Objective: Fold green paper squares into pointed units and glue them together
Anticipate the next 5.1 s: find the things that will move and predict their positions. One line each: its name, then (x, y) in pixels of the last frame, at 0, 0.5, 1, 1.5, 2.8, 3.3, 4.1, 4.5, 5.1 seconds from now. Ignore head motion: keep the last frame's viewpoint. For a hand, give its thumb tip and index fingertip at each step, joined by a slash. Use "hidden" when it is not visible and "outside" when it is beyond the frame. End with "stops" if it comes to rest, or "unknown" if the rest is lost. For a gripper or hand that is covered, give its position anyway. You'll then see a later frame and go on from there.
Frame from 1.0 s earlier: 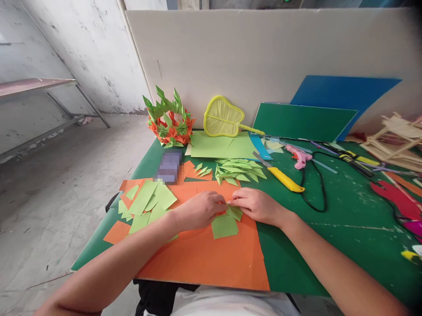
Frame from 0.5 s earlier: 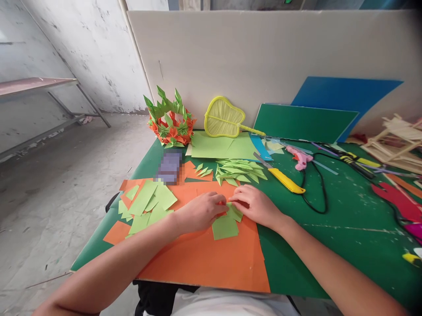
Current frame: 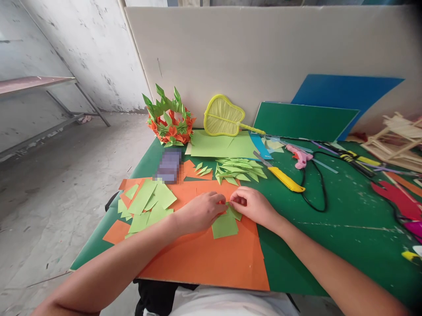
small folded green paper piece: (233, 211) (233, 210) (232, 211) (233, 211) (233, 212) (233, 211) (230, 204) (227, 203) (226, 203)
left hand: (223, 211)/(227, 213) (214, 212)/(226, 215) (215, 214)/(227, 215) (216, 213)/(228, 215) (215, 212)/(227, 217) (218, 211)/(226, 216) (219, 206)/(227, 210) (223, 210)/(227, 214) (222, 203)/(225, 202)
right hand: (232, 202)/(233, 205) (233, 201)/(233, 205) (233, 203)/(231, 207) (234, 204)/(233, 209) (236, 206)/(231, 208) (240, 208)/(235, 212) (236, 205)/(228, 198) (232, 210)/(227, 210) (231, 207)/(228, 211)

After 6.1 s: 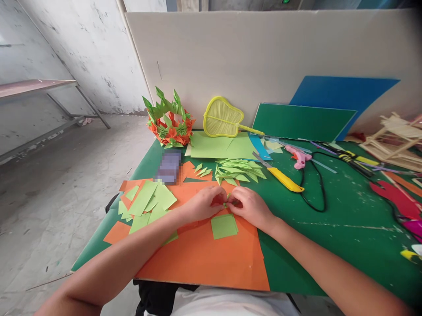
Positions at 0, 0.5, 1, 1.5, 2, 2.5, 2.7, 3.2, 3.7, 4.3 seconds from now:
left hand: (221, 206)/(225, 202) (222, 207)/(224, 209) (218, 209)/(219, 215) (218, 205)/(223, 206) (219, 209)/(222, 211) (216, 208)/(221, 214) (216, 208)/(223, 215) (216, 210)/(229, 215) (218, 211)/(230, 217) (211, 213)/(236, 210)
right hand: (229, 202)/(232, 205) (229, 202)/(232, 206) (229, 202)/(233, 206) (229, 202)/(233, 207) (229, 203)/(232, 206) (230, 202)/(231, 203) (240, 197)/(240, 202) (239, 204)/(226, 210) (239, 204)/(226, 208) (241, 194)/(232, 194)

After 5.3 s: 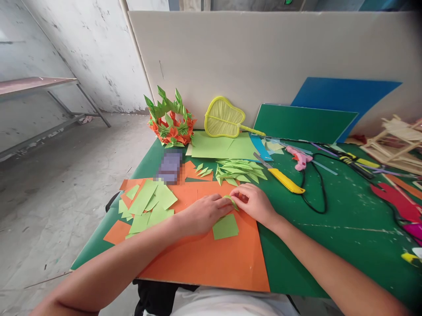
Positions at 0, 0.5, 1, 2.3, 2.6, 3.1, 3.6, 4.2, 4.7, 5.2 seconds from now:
left hand: (214, 218)/(235, 210) (221, 214)/(233, 208) (221, 214)/(235, 209) (222, 214)/(235, 210) (222, 215)/(235, 209) (221, 215)/(235, 209) (222, 214)/(235, 209) (222, 215)/(235, 209) (217, 204)/(229, 202) (216, 203)/(228, 208)
right hand: (233, 196)/(232, 198) (233, 199)/(231, 201) (234, 198)/(231, 202) (234, 198)/(230, 202) (238, 198)/(230, 203) (238, 200)/(227, 202) (238, 201)/(228, 203) (238, 199)/(228, 201) (234, 211)/(230, 202) (238, 197)/(228, 198)

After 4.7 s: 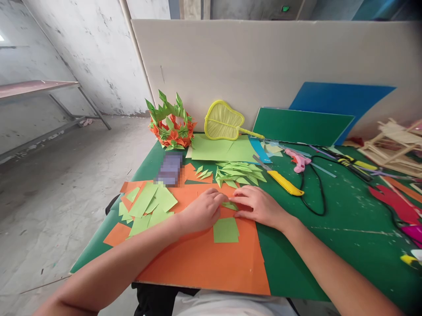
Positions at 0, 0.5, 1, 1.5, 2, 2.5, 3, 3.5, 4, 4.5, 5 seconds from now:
left hand: (217, 207)/(229, 204) (217, 205)/(229, 210) stops
right hand: (235, 214)/(230, 204) (238, 200)/(228, 201) (235, 210)/(235, 210) (233, 211)/(233, 210) (233, 211)/(232, 211) (234, 209)/(232, 212) (235, 206)/(236, 208) (235, 205)/(237, 207) (235, 206)/(235, 205) (234, 204)/(230, 206) (240, 206)/(228, 211)

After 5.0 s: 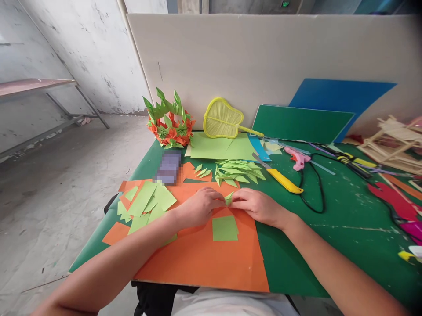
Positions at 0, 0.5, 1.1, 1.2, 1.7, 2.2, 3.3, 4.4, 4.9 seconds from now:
left hand: (213, 206)/(228, 209) (216, 207)/(228, 211) (227, 206)/(225, 208) (228, 205)/(226, 207) (225, 204)/(223, 206) (223, 202)/(220, 205) (223, 201)/(223, 206) (221, 211)/(224, 211) (218, 211)/(229, 207)
right hand: (239, 204)/(227, 209) (235, 204)/(229, 207) (232, 203)/(232, 207) (233, 204)/(233, 207) (232, 203)/(234, 206) (232, 202)/(234, 206) (233, 203)/(234, 205) (231, 202)/(226, 200) (232, 199)/(233, 202)

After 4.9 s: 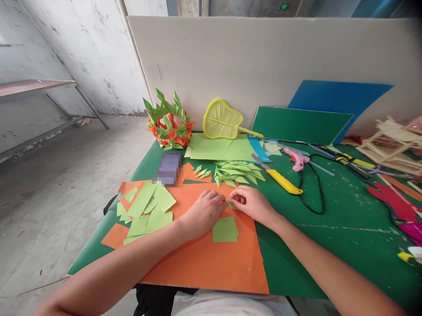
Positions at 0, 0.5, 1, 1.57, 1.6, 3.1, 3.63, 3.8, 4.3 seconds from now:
small folded green paper piece: (230, 204) (231, 205) (230, 202) (229, 202) (229, 202) (231, 219) (229, 216) (228, 216) (228, 206)
left hand: (218, 212)/(228, 209) (216, 209)/(229, 207) (215, 211)/(228, 211) (227, 199)/(224, 202) (227, 199)/(224, 202) (233, 215)/(226, 215) (233, 209)/(224, 213) (232, 209)/(225, 213) (230, 199)/(223, 204)

